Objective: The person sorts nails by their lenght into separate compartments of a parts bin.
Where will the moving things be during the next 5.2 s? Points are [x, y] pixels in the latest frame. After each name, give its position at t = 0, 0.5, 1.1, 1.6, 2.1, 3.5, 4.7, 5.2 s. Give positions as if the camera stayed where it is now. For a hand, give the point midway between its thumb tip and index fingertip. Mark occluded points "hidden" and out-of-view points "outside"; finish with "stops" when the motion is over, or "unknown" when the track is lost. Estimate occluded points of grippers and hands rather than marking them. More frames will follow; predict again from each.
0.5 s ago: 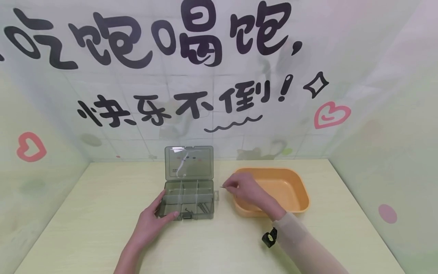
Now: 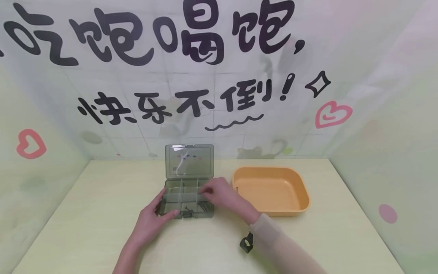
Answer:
small dark nail: [201, 193] [187, 197] hidden hidden hidden hidden hidden hidden
right hand: [194, 194] [183, 197] [185, 196] [193, 191] [214, 183] [231, 189] [232, 191] [233, 193]

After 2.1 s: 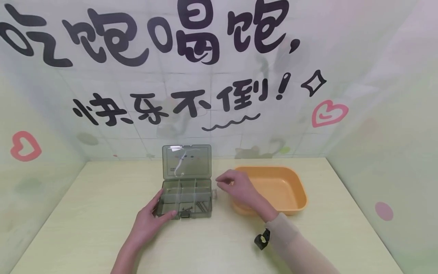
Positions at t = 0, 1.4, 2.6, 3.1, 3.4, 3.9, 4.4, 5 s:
small dark nail: [234, 191] [234, 191] [235, 192] [236, 194] [238, 193] [243, 187] [240, 182] [229, 180]
right hand: [211, 183] [229, 189] [230, 191] [231, 193] [234, 192] [239, 187] [236, 183] [225, 181]

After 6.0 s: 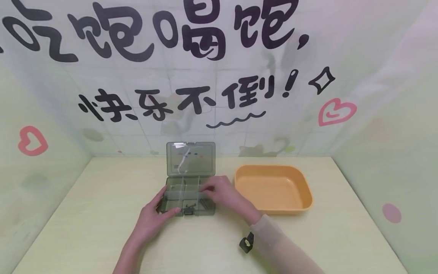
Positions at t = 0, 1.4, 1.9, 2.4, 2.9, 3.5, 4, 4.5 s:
right hand: [195, 192] [198, 191] [212, 185] [211, 168] [207, 164] stops

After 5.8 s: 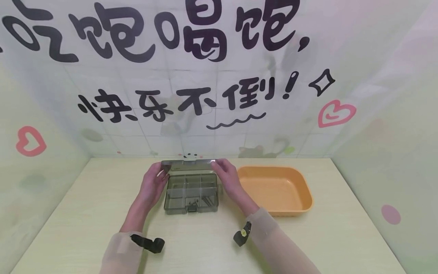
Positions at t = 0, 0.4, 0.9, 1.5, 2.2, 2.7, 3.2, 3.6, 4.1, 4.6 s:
left hand: [159, 163] [161, 168] [163, 174] [164, 186] [168, 194] [169, 196] stops
right hand: [206, 162] [206, 164] [204, 175] [203, 185] [202, 193] [201, 196] [199, 198] stops

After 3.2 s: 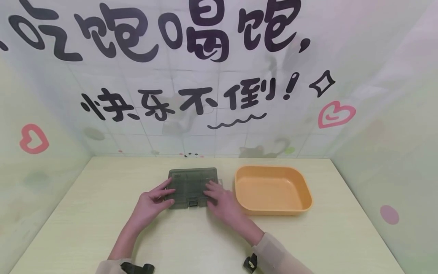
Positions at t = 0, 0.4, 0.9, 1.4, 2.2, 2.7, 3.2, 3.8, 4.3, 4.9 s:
right hand: [200, 196] [199, 198] [200, 198] [199, 198] [190, 200] [187, 198] [185, 196] [185, 195] [185, 192] [184, 189]

